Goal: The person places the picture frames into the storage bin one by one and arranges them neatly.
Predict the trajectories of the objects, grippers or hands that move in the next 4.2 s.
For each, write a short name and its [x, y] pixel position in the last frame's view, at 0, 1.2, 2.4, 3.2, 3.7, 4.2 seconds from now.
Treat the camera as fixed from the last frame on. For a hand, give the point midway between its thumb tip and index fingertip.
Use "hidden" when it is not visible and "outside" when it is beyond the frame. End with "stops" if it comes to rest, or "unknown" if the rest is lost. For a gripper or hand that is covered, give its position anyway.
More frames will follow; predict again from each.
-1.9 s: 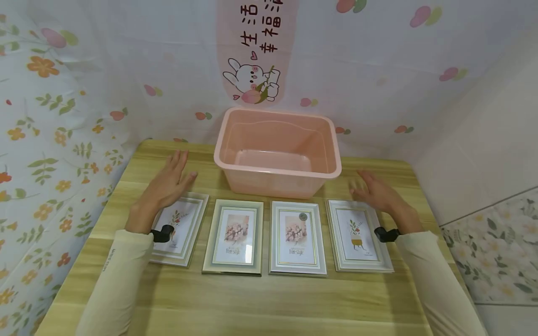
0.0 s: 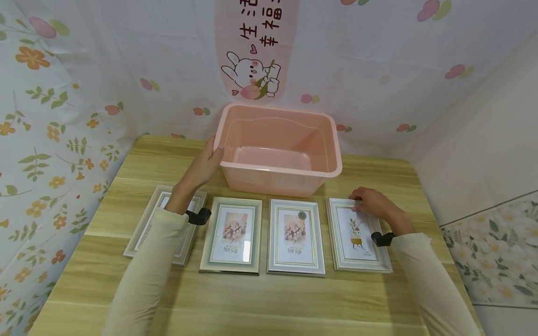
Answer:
white picture frame with potted plant print: [357, 234] [363, 220] [375, 185] [383, 158] [380, 137] [384, 115]
right hand: [355, 205] [372, 190] [395, 167] [408, 137] [409, 115] [418, 93]

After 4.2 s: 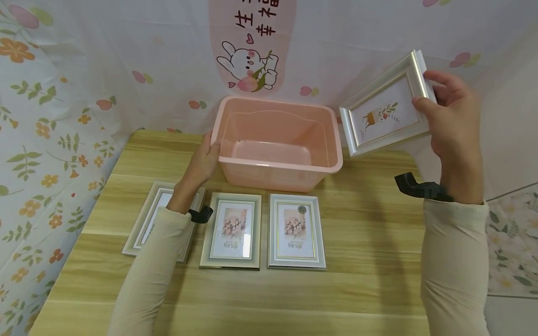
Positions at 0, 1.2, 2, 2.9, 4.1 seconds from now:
white picture frame with potted plant print: [387, 108] [352, 89] [333, 108] [327, 126] [318, 140]
right hand: [422, 85] [389, 64] [361, 81] [346, 101] [332, 121]

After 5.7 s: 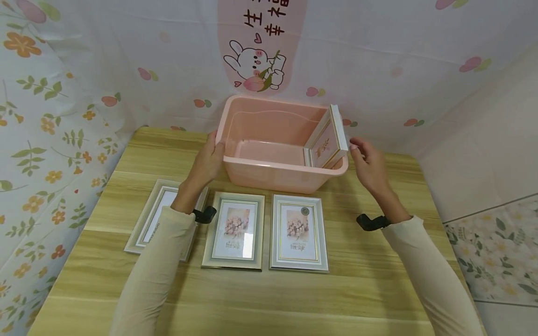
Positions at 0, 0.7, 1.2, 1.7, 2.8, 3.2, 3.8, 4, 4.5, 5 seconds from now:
white picture frame with bouquet print and round sticker: [298, 232] [298, 232] [298, 232] [296, 234] [297, 239] [299, 239] [299, 240] [298, 238] [301, 223] [306, 174]
right hand: [355, 141] [337, 183] [318, 199] [310, 206] [309, 205] [307, 206] [305, 207] [305, 205] [315, 190] [341, 142]

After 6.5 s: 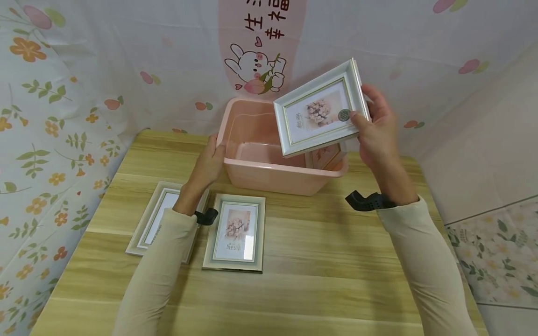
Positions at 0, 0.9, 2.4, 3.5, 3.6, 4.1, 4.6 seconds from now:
white picture frame with bouquet print and round sticker: [319, 110] [321, 125] [316, 140] [312, 142] stops
right hand: [359, 97] [349, 109] [329, 126] [326, 131] [325, 133] stops

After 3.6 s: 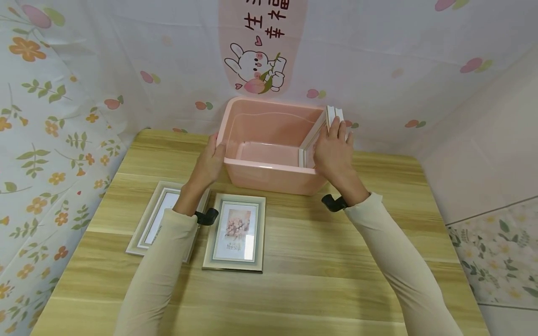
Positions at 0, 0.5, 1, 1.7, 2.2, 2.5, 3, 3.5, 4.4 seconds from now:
right hand: [326, 133] [324, 134] [322, 132] [293, 151] [278, 173] [266, 186] [257, 200] [255, 206] [257, 209]

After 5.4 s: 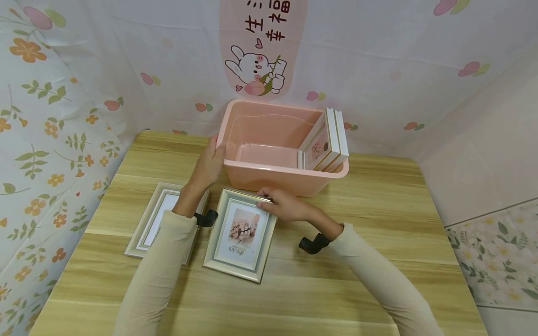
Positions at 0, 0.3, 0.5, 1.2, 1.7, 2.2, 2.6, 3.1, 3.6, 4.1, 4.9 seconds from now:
gold and green picture frame with bouquet print: [241, 234] [245, 228] [247, 224] [263, 209] [271, 189] [286, 158] [301, 124] [317, 97] [319, 103] [316, 114] [313, 126]
right hand: [259, 204] [259, 196] [259, 193] [271, 182] [284, 160] [306, 123] [335, 93] [358, 76] [353, 86] [344, 96] [338, 106]

